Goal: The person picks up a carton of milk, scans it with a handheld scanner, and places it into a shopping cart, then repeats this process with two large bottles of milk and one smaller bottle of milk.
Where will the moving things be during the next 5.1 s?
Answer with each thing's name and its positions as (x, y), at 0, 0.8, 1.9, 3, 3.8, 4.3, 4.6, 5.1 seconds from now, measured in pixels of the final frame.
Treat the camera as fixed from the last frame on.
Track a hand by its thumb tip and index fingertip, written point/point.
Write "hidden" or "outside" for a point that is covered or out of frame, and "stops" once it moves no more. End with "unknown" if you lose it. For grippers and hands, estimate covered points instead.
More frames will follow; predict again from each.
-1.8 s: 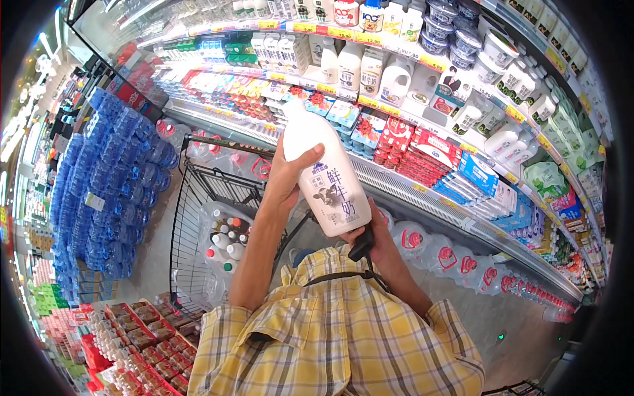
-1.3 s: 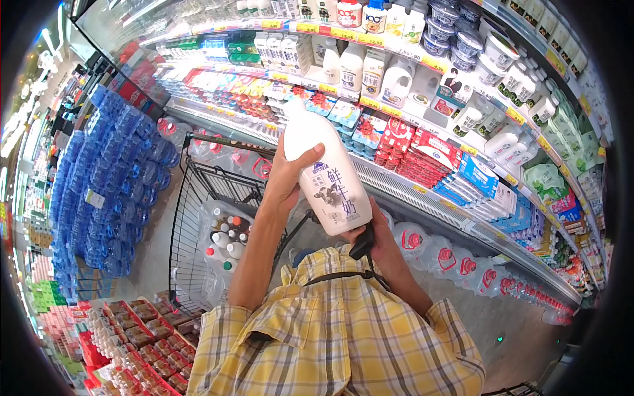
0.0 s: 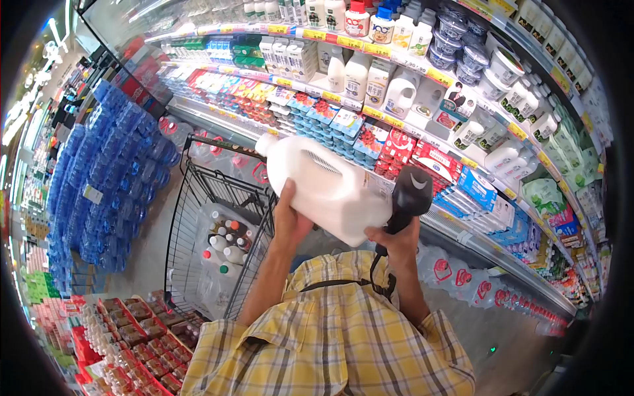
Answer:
white-capped milk jug: (322, 188) (289, 184) (304, 186) (331, 199) (352, 158) (314, 81) (311, 63) (315, 58)
black handheld barcode scanner: (408, 198) (376, 228) (380, 200) (387, 196) (384, 211) (415, 261) (401, 271) (387, 265)
left hand: (293, 180)/(306, 166) (261, 170)/(277, 156) (283, 172)/(285, 162) (300, 213)/(287, 160) (363, 168)/(349, 121) (320, 91)/(320, 64) (314, 72)/(319, 47) (316, 65)/(321, 45)
right hand: (369, 227)/(386, 199) (361, 271)/(363, 234) (356, 244)/(367, 206) (390, 217)/(372, 204) (382, 212)/(371, 208) (410, 256)/(409, 255) (399, 262)/(397, 264) (385, 256)/(382, 261)

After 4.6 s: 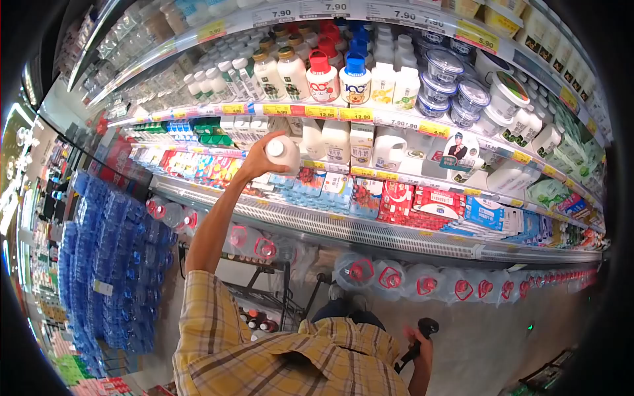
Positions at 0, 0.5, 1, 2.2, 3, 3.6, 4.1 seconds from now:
white-capped milk jug: (282, 155) (286, 139) (287, 138) (291, 136) stops
black handheld barcode scanner: (422, 337) (408, 338) (403, 334) (403, 334) (405, 338) (417, 325) (438, 329)
left hand: (289, 171)/(286, 133) (288, 149)/(288, 120) (288, 147)/(287, 121) (292, 132)/(286, 114) (291, 122)/(290, 108) (275, 236)/(267, 224) (284, 353)/(273, 351)
right hand: (418, 331)/(417, 330) (405, 331)/(402, 333) (399, 328)/(399, 328) (399, 327)/(400, 326) (403, 333)/(399, 331) (414, 320)/(410, 322) (429, 331)/(428, 331)

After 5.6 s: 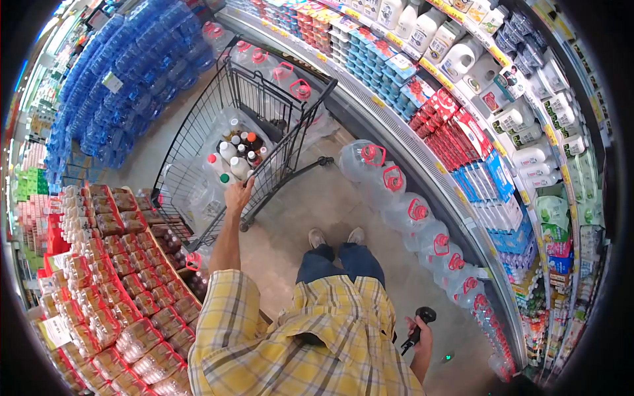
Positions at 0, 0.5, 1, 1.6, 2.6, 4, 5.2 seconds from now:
black handheld barcode scanner: (420, 325) (441, 308) (456, 297) (458, 296) (453, 294) (447, 261) (442, 243)
black wire shopping cart: (236, 148) (245, 163) (268, 201) (286, 226) (301, 220) (281, 190) (289, 181)
left hand: (254, 178)/(247, 186) (265, 205)/(257, 212) (291, 236)/(285, 243) (311, 268)/(306, 273) (314, 263)/(309, 261) (316, 246)/(310, 237) (284, 230)/(281, 227)
right hand: (419, 318)/(416, 319) (439, 303)/(436, 304) (454, 291)/(452, 295) (455, 291)/(453, 295) (452, 289)/(448, 290) (443, 256)/(440, 259) (433, 239)/(431, 243)

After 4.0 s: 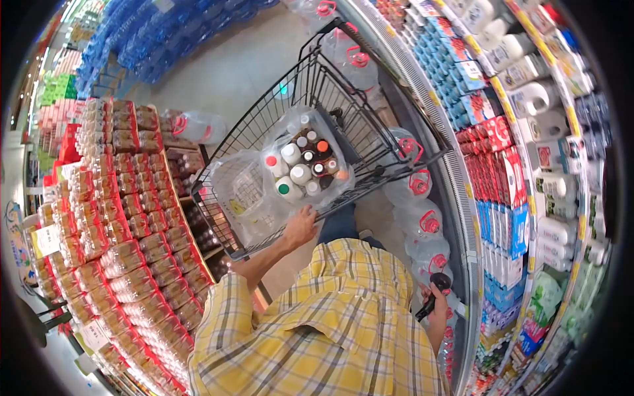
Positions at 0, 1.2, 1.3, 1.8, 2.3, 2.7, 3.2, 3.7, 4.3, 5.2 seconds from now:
black handheld barcode scanner: (435, 292) (438, 277) (436, 278) (451, 260) (497, 249) (515, 268) (520, 274) (534, 292) (513, 299) (520, 267)
black wire shopping cart: (302, 158) (317, 143) stops
green-capped milk jug: (287, 188) (287, 188) (287, 188) (266, 184) (384, 174) (449, 203) (468, 199) (451, 193) (438, 161) (454, 175)
left hand: (319, 225)/(316, 214) (294, 194)/(292, 189) (295, 189)/(292, 184) (274, 194)/(283, 177) (447, 238)/(484, 195) (535, 266)/(535, 238) (544, 229)/(533, 199) (525, 208)/(521, 192) (528, 176)/(537, 179) (526, 190)/(522, 175)
right hand: (433, 285)/(429, 287) (432, 270)/(428, 272) (431, 270)/(427, 272) (444, 258)/(440, 256) (491, 267)/(486, 235) (499, 285)/(507, 263) (516, 275)/(516, 263) (505, 294)/(538, 283) (496, 336)/(504, 298) (517, 276)/(513, 260)

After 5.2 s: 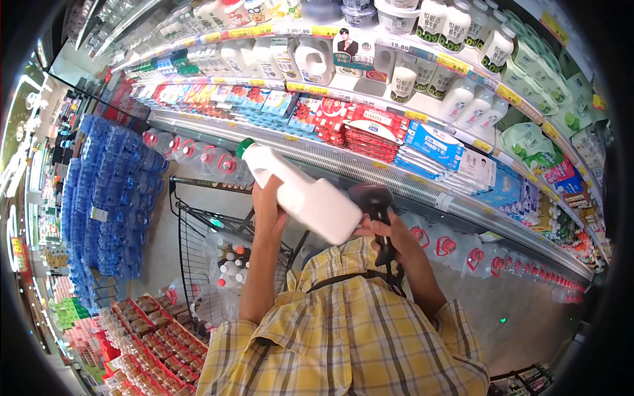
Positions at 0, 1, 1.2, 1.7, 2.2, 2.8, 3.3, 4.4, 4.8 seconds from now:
black handheld barcode scanner: (375, 211) (408, 220) (424, 241) (430, 287) (429, 293) (429, 288) (430, 290) (430, 258) (387, 217)
green-capped milk jug: (302, 195) (317, 131) (315, 100) (336, 71) (345, 72) (345, 75) (343, 77) (342, 72) (342, 71)
left hand: (280, 173)/(280, 164) (320, 133)/(303, 115) (315, 101)/(301, 87) (336, 71)/(324, 59) (342, 64)/(332, 51) (341, 57)/(336, 57) (342, 57)/(339, 50) (322, 168)/(318, 156) (269, 278)/(265, 273)
right hand: (370, 225)/(364, 212) (398, 218)/(398, 215) (417, 239)/(417, 239) (428, 280)/(426, 289) (424, 287)/(416, 293) (425, 279)/(417, 283) (425, 284)/(423, 286) (424, 254)/(422, 256) (380, 218)/(383, 224)

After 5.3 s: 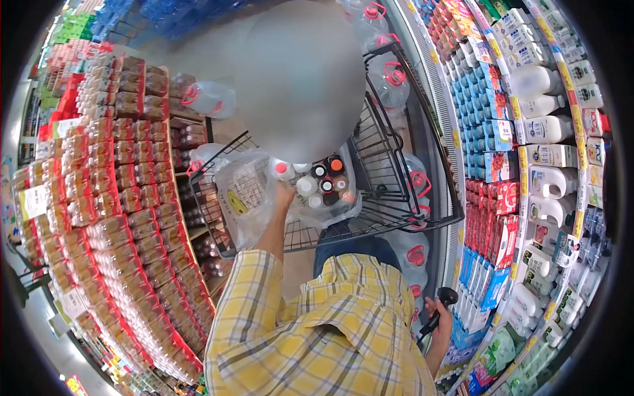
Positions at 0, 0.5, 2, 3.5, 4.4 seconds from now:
black handheld barcode scanner: (441, 305) (433, 309) (472, 344) (451, 356) (474, 362)
red-capped milk jug: (282, 170) (280, 169) (499, 349) (502, 336) (499, 323)
left hand: (295, 185)/(287, 180) (289, 179)/(284, 176) (513, 344)/(508, 338) (510, 332)/(517, 307) (521, 309)/(526, 292)
right hand: (440, 300)/(436, 302) (430, 305)/(427, 305) (475, 346)/(478, 328) (486, 337)/(484, 325) (455, 381)/(460, 369)

